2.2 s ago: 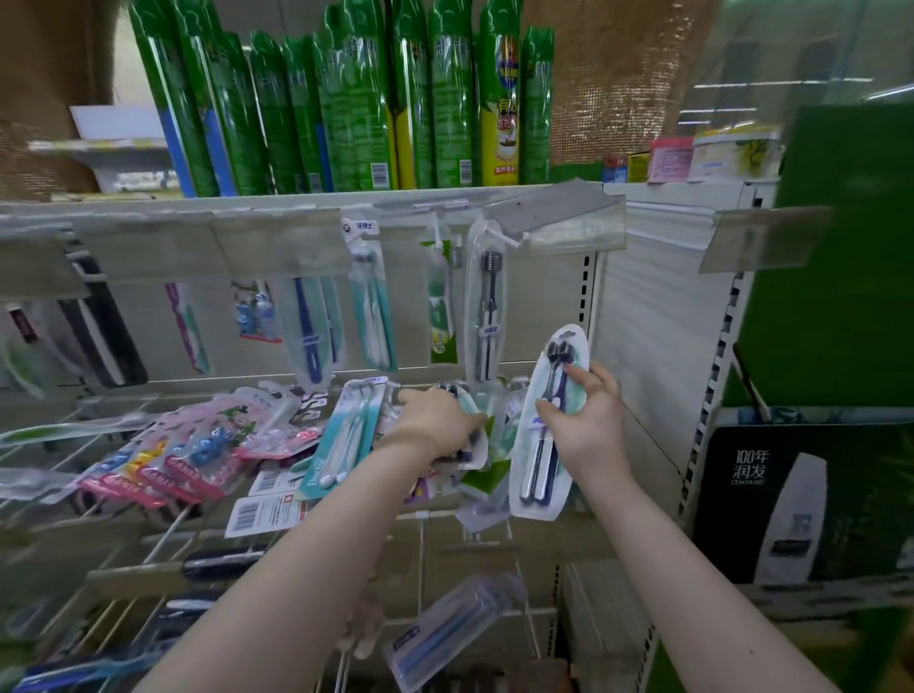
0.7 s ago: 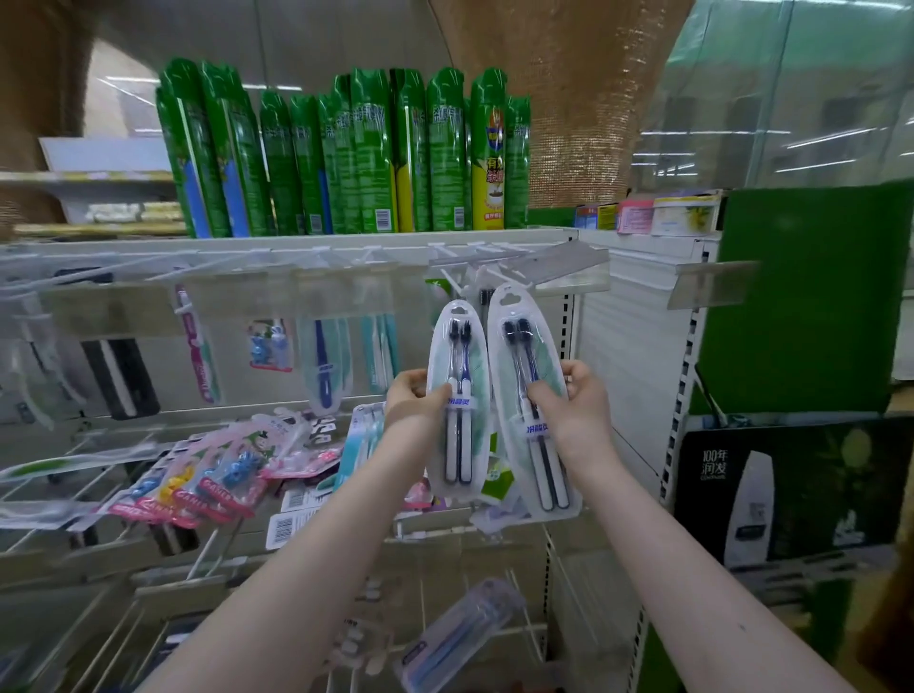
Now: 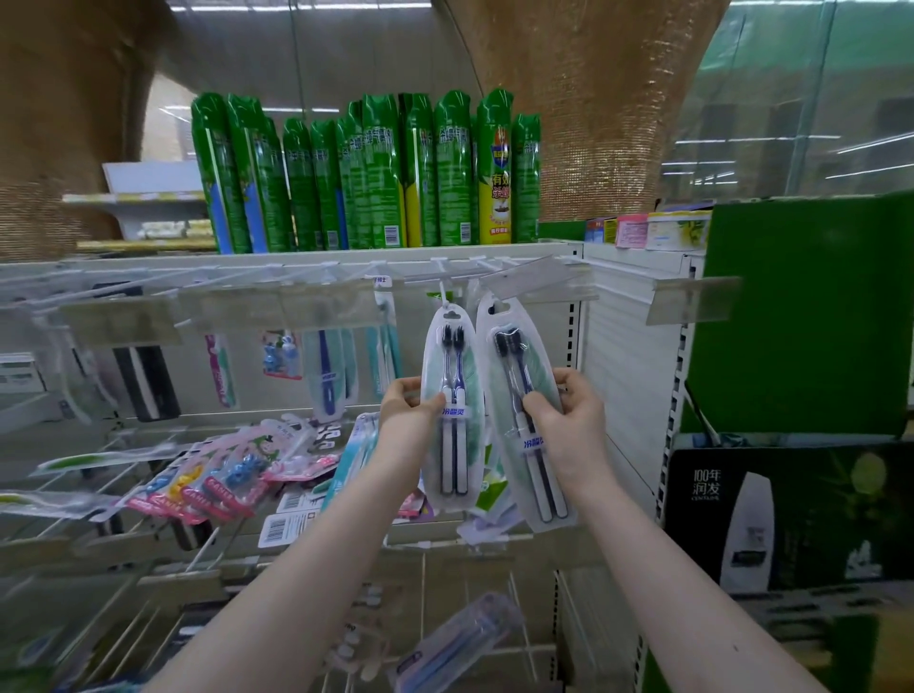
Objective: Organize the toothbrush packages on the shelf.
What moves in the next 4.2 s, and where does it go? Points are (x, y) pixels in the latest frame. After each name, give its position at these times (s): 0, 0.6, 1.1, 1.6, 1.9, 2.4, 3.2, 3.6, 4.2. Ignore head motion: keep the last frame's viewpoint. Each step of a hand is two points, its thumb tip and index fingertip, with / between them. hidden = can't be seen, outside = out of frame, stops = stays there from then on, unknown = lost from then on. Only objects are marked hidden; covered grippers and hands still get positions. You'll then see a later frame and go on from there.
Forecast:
white oval twin toothbrush pack: (526, 414) (526, 399) (540, 398) (521, 394) (510, 384) (491, 361) (494, 345) (494, 345) hidden
white oval twin toothbrush pack: (453, 409) (456, 406) (459, 401) (457, 395) (451, 395) (433, 374) (450, 391) (487, 426) (530, 429)
left hand: (443, 390)/(426, 379) (443, 387)/(428, 375) (446, 382)/(430, 371) (445, 380)/(431, 371) (438, 381)/(427, 374) (425, 367)/(416, 355) (434, 381)/(424, 372) (468, 410)/(455, 405) (513, 416)/(499, 410)
right hand: (523, 395)/(529, 387) (521, 383)/(529, 380) (550, 374)/(545, 375) (531, 369)/(526, 376) (520, 364)/(517, 356) (503, 357)/(504, 336) (510, 375)/(518, 353) (496, 399)/(506, 391) (538, 396)/(529, 404)

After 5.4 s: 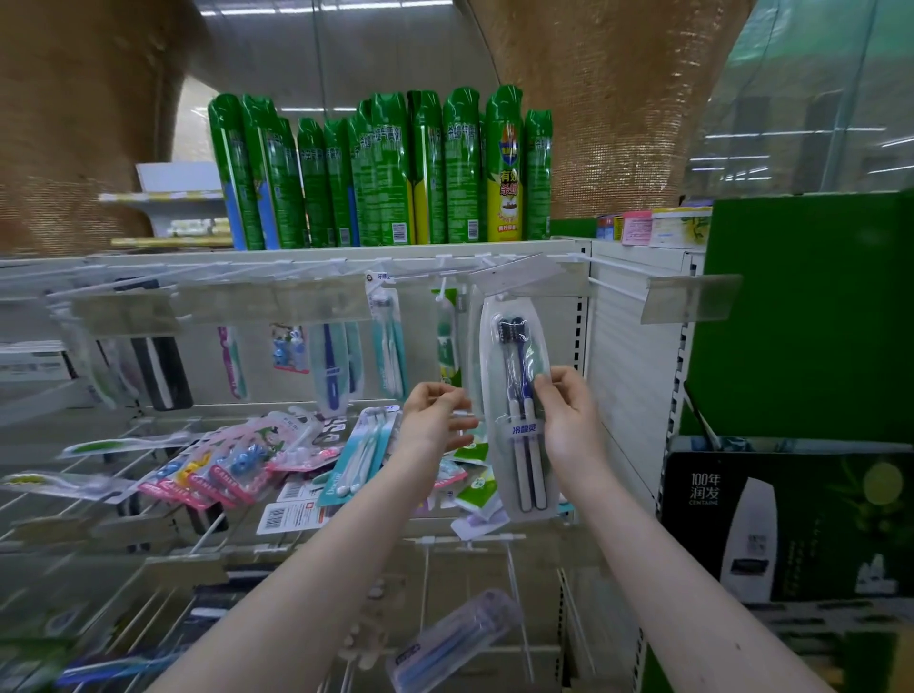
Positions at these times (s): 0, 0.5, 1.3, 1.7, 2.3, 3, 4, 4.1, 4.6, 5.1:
white oval twin toothbrush pack: (518, 409) (508, 396) (491, 356) (485, 350) (484, 340) stops
green pouch with pink toothbrush: (481, 487) (481, 487) (481, 487) (481, 487) (481, 487) (499, 462) (511, 456) (512, 455) (519, 443) (517, 449)
green pouch with pink toothbrush: (473, 447) (473, 447) (473, 447) (473, 447) (473, 447) (484, 440) (492, 446) (489, 446) (480, 445) (456, 438)
left hand: (456, 392)/(459, 394) (455, 383)/(456, 385) (448, 360)/(447, 360) (443, 366)/(444, 368) (453, 388)/(454, 389) (486, 424)/(476, 410) (488, 432)/(483, 433) (486, 429)/(482, 431) (462, 428)/(469, 434) (438, 433)/(437, 424)
right hand: (539, 371)/(530, 387) (527, 365)/(517, 379) (512, 345)/(510, 332) (508, 354)/(507, 339) (532, 383)/(540, 367) (519, 434)/(542, 424) (521, 438)/(527, 444) (524, 432)/(528, 439) (535, 425)/(534, 435) (531, 430)/(542, 440)

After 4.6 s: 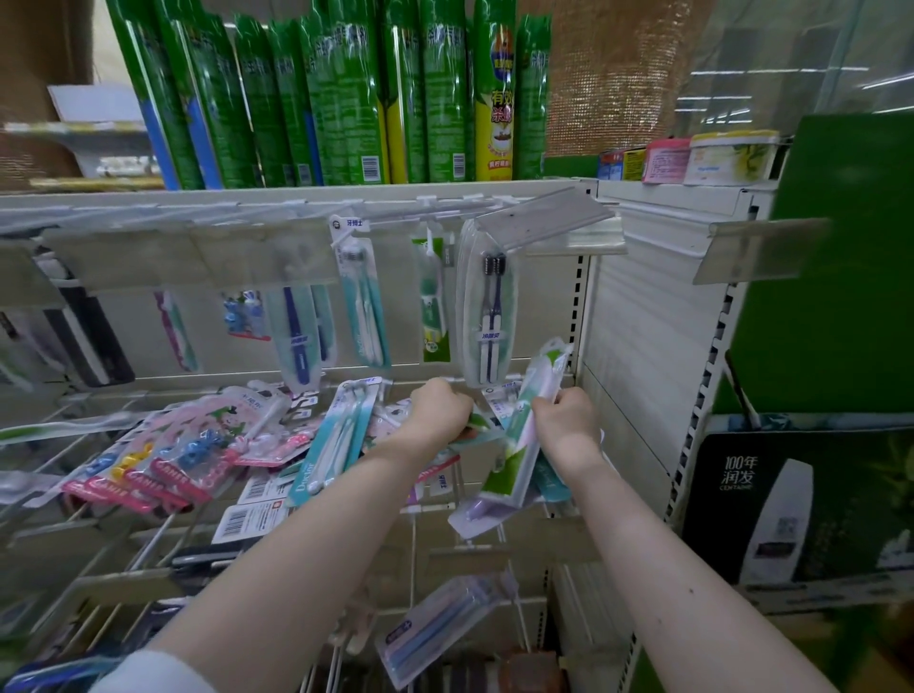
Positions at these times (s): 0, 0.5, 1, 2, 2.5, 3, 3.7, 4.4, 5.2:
green pouch with pink toothbrush: (526, 426) (528, 437) (499, 440) (372, 410) (402, 403) (425, 396) (424, 346) (420, 317) (401, 307)
green pouch with pink toothbrush: (474, 420) (447, 416) (416, 407) (347, 383) (364, 374) (365, 372) (377, 356) (379, 349) (379, 375)
left hand: (455, 405)/(464, 411) (427, 412)/(425, 400) (412, 423)/(386, 399) (349, 380)/(338, 369) (371, 370)/(344, 357) (371, 367)/(341, 356) (383, 354)/(374, 354) (385, 346)/(377, 343) (386, 374)/(384, 369)
right hand: (539, 399)/(538, 410) (536, 406)/(552, 420) (496, 395)/(496, 413) (408, 363)/(422, 386) (427, 356)/(428, 366) (439, 347)/(439, 356) (440, 329)/(436, 328) (436, 311)/(448, 299) (423, 336)/(426, 341)

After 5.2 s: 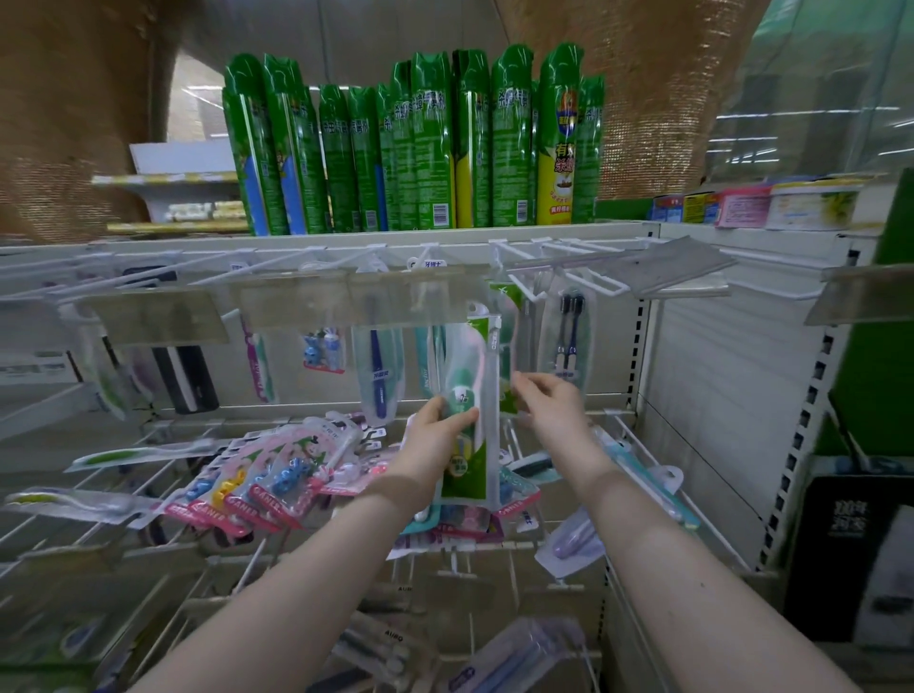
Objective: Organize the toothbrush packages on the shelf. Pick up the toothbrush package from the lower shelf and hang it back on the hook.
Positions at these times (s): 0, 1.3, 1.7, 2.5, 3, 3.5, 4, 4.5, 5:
green pouch with pink toothbrush: (468, 409) (541, 413) (538, 414) (529, 390) (516, 373) (512, 363) stops
left hand: (476, 408)/(474, 403) (486, 405)/(511, 425) (493, 404)/(509, 418) (477, 364)/(491, 378) (461, 348)/(477, 361) (449, 365)/(463, 378) (432, 405)/(446, 417) (382, 617)/(406, 632) outside
right hand: (509, 372)/(507, 376) (540, 423)/(537, 418) (541, 408)/(540, 411) (521, 372)/(522, 387) (505, 352)/(511, 368) (512, 371)/(519, 368) (509, 423)/(520, 415) (516, 652)/(513, 621) outside

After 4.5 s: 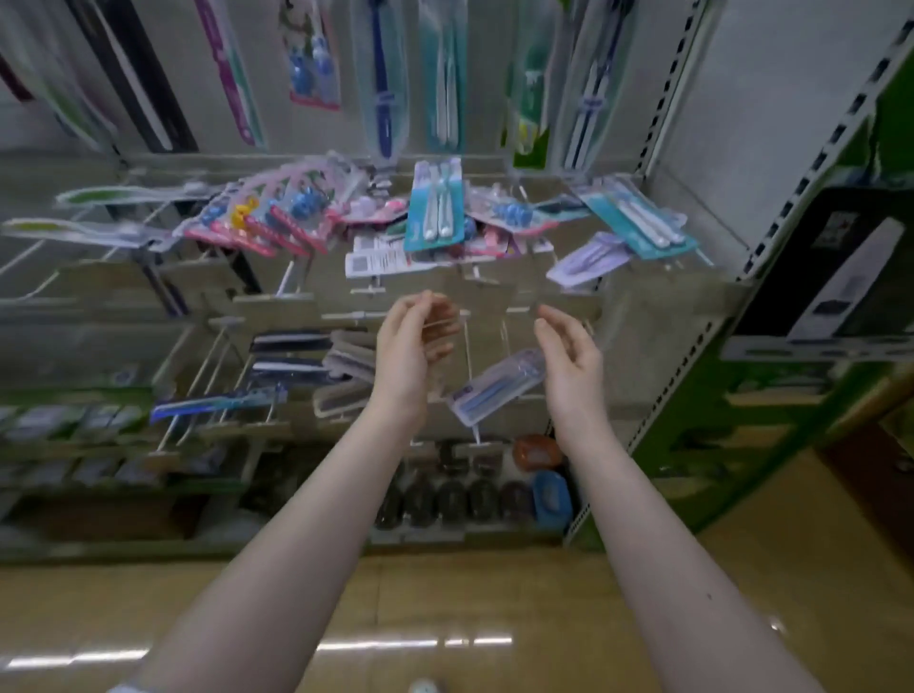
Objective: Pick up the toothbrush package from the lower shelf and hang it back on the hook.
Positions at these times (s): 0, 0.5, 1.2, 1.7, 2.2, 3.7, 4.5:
green pouch with yellow toothbrush: hidden hidden (139, 414) (139, 414) (139, 414) (126, 425) outside
green pouch with blue toothbrush: hidden hidden (62, 417) (62, 417) (62, 417) (31, 442) outside
left hand: (424, 298)/(446, 306) (282, 509)/(298, 503) outside outside outside (17, 454)/(35, 449) outside
right hand: (538, 321)/(533, 306) (374, 476)/(369, 449) outside outside (49, 436)/(63, 426) (97, 446)/(117, 445) outside

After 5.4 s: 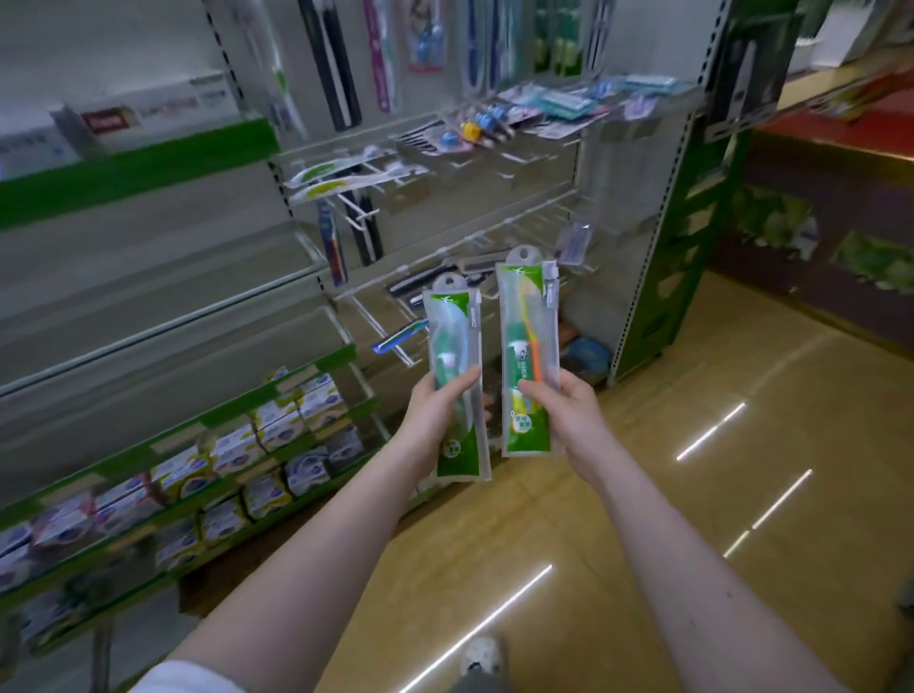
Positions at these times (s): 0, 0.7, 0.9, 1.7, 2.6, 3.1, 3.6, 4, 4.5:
green pouch with yellow toothbrush: (528, 354) (582, 198) (605, 168) (663, 80) (642, 39) (657, 15) (650, 22) (634, 26) (604, 24)
green pouch with blue toothbrush: (457, 380) (535, 210) (560, 180) (628, 89) (593, 55) (606, 48) (600, 47) (581, 54) (571, 46)
left hand: (484, 369)/(476, 372) (556, 197)/(548, 197) (581, 170)/(574, 169) (666, 55)/(626, 86) (609, 18)/(585, 40) (622, 11)/(600, 34) (614, 12)/(598, 35) (597, 14)/(563, 41) (588, 7)/(557, 24)
right hand: (517, 385)/(513, 373) (578, 199)/(572, 194) (602, 164)/(597, 164) (679, 63)/(669, 66) (657, 5)/(651, 18) outside outside outside/(650, 3) outside/(613, 3)

